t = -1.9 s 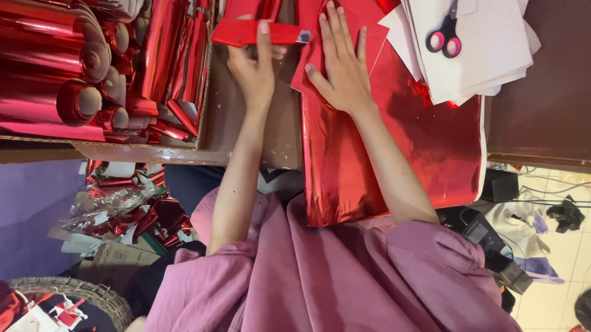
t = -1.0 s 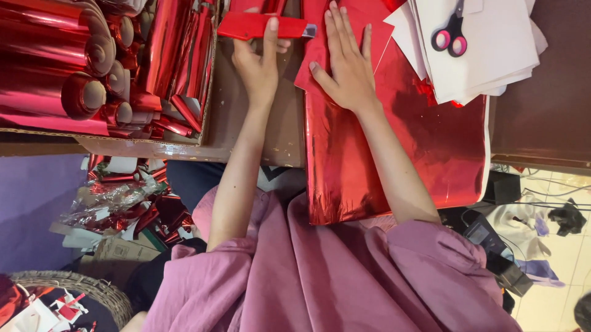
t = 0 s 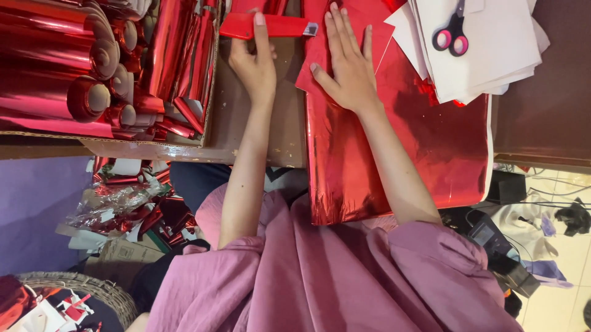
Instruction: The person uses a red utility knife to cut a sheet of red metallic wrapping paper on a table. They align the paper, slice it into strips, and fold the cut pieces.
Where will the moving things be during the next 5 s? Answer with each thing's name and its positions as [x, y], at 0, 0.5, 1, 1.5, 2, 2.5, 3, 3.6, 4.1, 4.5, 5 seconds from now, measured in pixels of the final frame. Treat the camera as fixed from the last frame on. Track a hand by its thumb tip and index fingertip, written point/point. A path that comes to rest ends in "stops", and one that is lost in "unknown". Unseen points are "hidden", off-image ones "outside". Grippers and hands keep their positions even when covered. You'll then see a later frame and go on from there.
left hand: [259, 22]/[258, 14] [260, 26]/[264, 28] [264, 26]/[266, 28] [262, 24]/[258, 24] [252, 24]/[236, 14] [256, 27]/[247, 18] [265, 26]/[257, 20] [257, 25]/[246, 16] [265, 27]/[259, 21] [263, 27]/[257, 22] [263, 23]/[261, 18]
right hand: [310, 62]/[328, 13] [310, 63]/[326, 14] [308, 65]/[325, 14] [306, 66]/[326, 15] [306, 68]/[323, 16] [306, 68]/[323, 16] [306, 68]/[323, 17] [306, 69]/[323, 17] [305, 70]/[320, 20] stops

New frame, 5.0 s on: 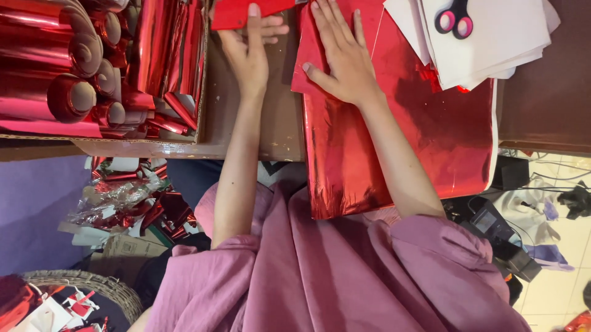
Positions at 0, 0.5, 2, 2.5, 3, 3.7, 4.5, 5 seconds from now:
red utility knife: [256, 9] [239, 12] [254, 50] [249, 80] stops
folded red foil piece with white backing: [338, 41] [338, 41] [481, 18] [528, 72] [430, 78] [356, 76] [328, 71] [331, 63]
white-backed cut paper sheet: hidden hidden [346, 58] outside [420, 4] stops
left hand: [254, 10]/[252, 4] [241, 10]/[227, 2] [302, 96]/[308, 58] [381, 17]/[377, 7] [357, 45]/[383, 30] [349, 77]/[334, 71] [323, 54]/[319, 66] [315, 55]/[311, 51]
right hand: [301, 62]/[315, 7] [301, 61]/[315, 6] [531, 13]/[524, 7] outside/[587, 27] [530, 53]/[483, 32] [335, 61]/[365, 37] [354, 54]/[354, 42] [355, 49]/[366, 44]

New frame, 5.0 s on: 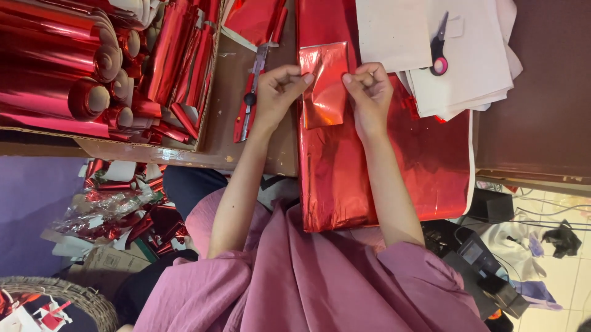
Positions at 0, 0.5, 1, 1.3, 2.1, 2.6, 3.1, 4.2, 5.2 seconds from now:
folded red foil piece with white backing: [324, 85] [322, 84] [325, 86] [324, 87] [315, 78] [317, 77] [317, 71] [313, 64] [318, 93]
left hand: [311, 78]/[308, 75] [313, 73]/[312, 72] [311, 76]/[311, 70] [310, 76]/[311, 74] [300, 67]/[299, 72] [301, 67]/[302, 71] [298, 66]/[299, 69] [290, 62]/[293, 61] [317, 85]/[317, 77]
right hand: [346, 76]/[356, 73] [343, 75]/[343, 68] [346, 77]/[346, 61] [344, 78]/[350, 52] [341, 81]/[343, 72] [336, 84]/[337, 73] [336, 83]/[343, 76] [340, 86]/[344, 82] [321, 79]/[319, 77]

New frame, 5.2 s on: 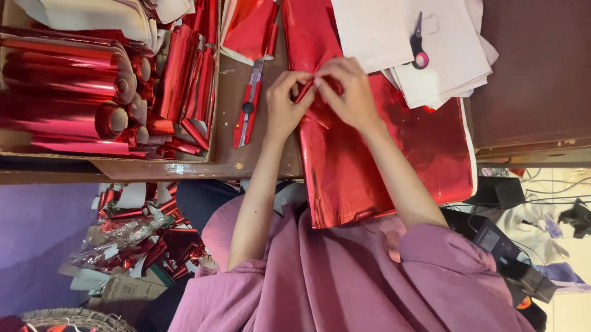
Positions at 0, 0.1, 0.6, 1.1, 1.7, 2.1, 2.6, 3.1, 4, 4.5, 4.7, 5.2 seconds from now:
red utility knife: [248, 104] [248, 104] [257, 97] [289, 100] [288, 99] [279, 101] [270, 96] [276, 100] [278, 101] [280, 105] [280, 105] [273, 109]
folded red foil piece with white backing: [316, 92] [312, 85] [337, 59] [342, 56] [342, 56] [340, 60] [333, 64] [332, 60] [333, 60] [330, 59] [329, 61] [326, 66]
left hand: [313, 86]/[313, 78] [311, 82]/[308, 70] [256, 108]/[252, 82] [285, 99]/[292, 94] [285, 96]/[292, 94] [299, 83]/[294, 80] [289, 70]/[281, 78] [300, 93]/[294, 85] [305, 90]/[301, 78] [308, 90]/[307, 61] [305, 90]/[306, 64] [302, 95]/[295, 81]
right hand: [317, 79]/[315, 78] [316, 82]/[312, 71] [330, 70]/[330, 48] [323, 78]/[326, 51] [322, 79]/[326, 51] [325, 74]/[330, 56] [322, 77]/[324, 55] [320, 79]/[320, 54] [324, 74]/[322, 54] [324, 74]/[321, 54] [326, 72]/[322, 53] [319, 83]/[320, 62]

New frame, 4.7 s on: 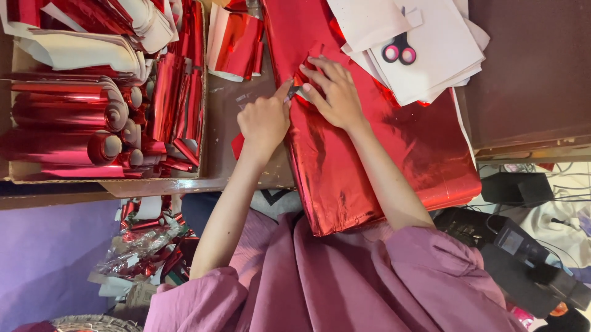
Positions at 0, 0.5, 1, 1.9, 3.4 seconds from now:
red utility knife: [263, 120] [255, 125] stops
folded red foil piece with white backing: [307, 74] [305, 79] [304, 81] [298, 81] [297, 86]
left hand: [288, 103]/[288, 78] [285, 109]/[278, 96] [278, 108]/[280, 100] [278, 105]/[279, 98] [275, 103]/[278, 101]
right hand: [305, 85]/[301, 67] [298, 97]/[299, 76] [294, 103]/[297, 64] [292, 108]/[291, 73] [290, 114]/[290, 77]

